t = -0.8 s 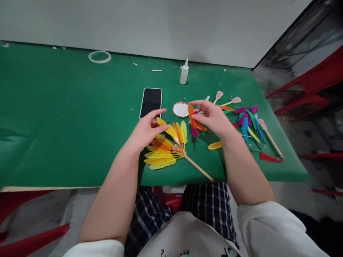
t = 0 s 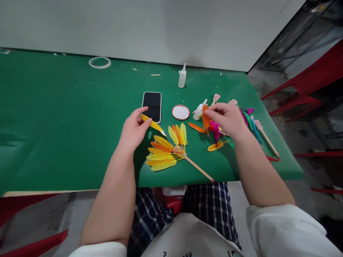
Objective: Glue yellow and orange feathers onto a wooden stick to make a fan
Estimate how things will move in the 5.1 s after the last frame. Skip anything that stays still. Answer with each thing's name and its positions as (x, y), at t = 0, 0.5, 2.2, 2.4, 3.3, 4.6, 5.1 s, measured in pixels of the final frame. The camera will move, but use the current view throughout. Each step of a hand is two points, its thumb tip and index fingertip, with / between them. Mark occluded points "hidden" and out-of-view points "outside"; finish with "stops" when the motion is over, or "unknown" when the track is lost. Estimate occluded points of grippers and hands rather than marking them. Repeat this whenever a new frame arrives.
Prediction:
yellow feather: (153, 124) (152, 125) (148, 132) stops
orange feather: (206, 119) (167, 135) (165, 134) (164, 134) (164, 134) (161, 133) (160, 133)
left hand: (152, 120)/(149, 108) (156, 125)/(155, 116) (166, 131)/(165, 123) (166, 131)/(165, 123) (165, 133)/(166, 119) (161, 131)/(160, 118) (161, 129)/(159, 123)
right hand: (205, 112)/(203, 115) (163, 130)/(166, 134) unknown

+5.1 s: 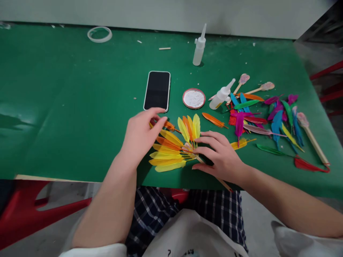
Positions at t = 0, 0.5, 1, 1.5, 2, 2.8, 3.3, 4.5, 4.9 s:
left hand: (167, 120)/(165, 111) (182, 142)/(183, 145) (181, 142)/(183, 145) (186, 147)/(187, 149) (186, 149)/(187, 150) stops
right hand: (196, 166)/(193, 152) (199, 160)/(197, 161) (198, 160)/(190, 152) (197, 160)/(194, 156) (197, 160)/(194, 156) (197, 160)/(194, 156) stops

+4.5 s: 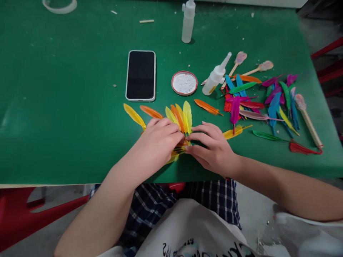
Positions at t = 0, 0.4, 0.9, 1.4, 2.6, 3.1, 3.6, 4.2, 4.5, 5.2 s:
yellow feather: (135, 116) (135, 116) (135, 116) (135, 116) (135, 116) (135, 116) (132, 115) (126, 124) stops
left hand: (178, 141)/(180, 144) (178, 141)/(181, 144) (163, 134)/(172, 134) (178, 144)/(177, 144) (177, 143)/(180, 145) (146, 128)/(148, 114) (154, 138)/(156, 118) (165, 138)/(165, 142) (170, 142)/(174, 142) (174, 144)/(177, 145)
right hand: (192, 150)/(188, 152) (192, 150)/(188, 151) (191, 151)/(188, 151) (190, 151)/(187, 151) (191, 151)/(187, 151) (187, 154)/(182, 148) (186, 157)/(178, 150) (185, 156)/(179, 147) (185, 157)/(179, 146) (186, 156)/(182, 147)

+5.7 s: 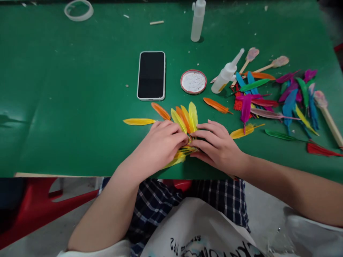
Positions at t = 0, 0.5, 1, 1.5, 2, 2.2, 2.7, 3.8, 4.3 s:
yellow and orange feather fan on a wooden stick: (188, 141) (188, 141) (184, 143) (182, 144) stops
left hand: (184, 142)/(186, 144) (183, 143)/(186, 145) (173, 139)/(183, 130) (170, 139)/(182, 127) (174, 141)/(182, 134) (174, 141)/(178, 135) (174, 143)/(178, 137) (159, 138)/(167, 125) (163, 135)/(169, 126)
right hand: (194, 154)/(190, 145) (194, 154)/(190, 144) (193, 156)/(187, 144) (191, 154)/(182, 146) stops

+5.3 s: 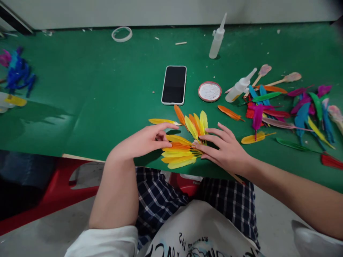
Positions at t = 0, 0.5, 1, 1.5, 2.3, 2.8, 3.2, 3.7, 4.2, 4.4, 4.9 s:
yellow and orange feather fan on a wooden stick: (195, 145) (195, 144) (195, 144) (195, 145) (197, 144) (202, 142) (208, 158) (227, 188) (224, 189) (222, 191) (227, 192)
left hand: (172, 144)/(180, 129) (182, 134)/(187, 124) (180, 134)/(185, 124) (181, 135)/(185, 123) (183, 124)/(185, 117) (210, 185)/(209, 192) (223, 176)/(222, 171) (242, 209)/(237, 197) (240, 211)/(235, 197) (240, 210)/(236, 197) (241, 209)/(239, 197)
right hand: (203, 155)/(195, 146) (202, 155)/(195, 146) (203, 155)/(195, 146) (204, 154)/(196, 146) (215, 138)/(212, 136) (215, 162)/(221, 165) (219, 187)/(221, 186) (247, 200)/(239, 183) (241, 197)/(236, 186) (239, 200)/(237, 193) (244, 198)/(238, 188)

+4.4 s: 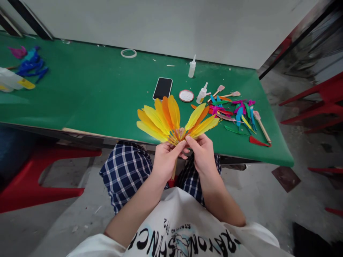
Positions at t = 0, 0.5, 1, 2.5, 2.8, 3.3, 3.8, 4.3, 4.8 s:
left hand: (187, 142)/(188, 140) (189, 143)/(191, 142) (188, 143)/(189, 141) (189, 143)/(190, 142) (187, 141)/(189, 141) (185, 141)/(188, 141) (188, 144)/(190, 146) stops
right hand: (187, 136)/(188, 137) (189, 134)/(189, 135) (189, 135)/(189, 135) (190, 135)/(190, 134) (192, 135)/(192, 133) (189, 136)/(190, 133) (189, 133)/(189, 132) (195, 134)/(196, 133) (193, 134)/(194, 132)

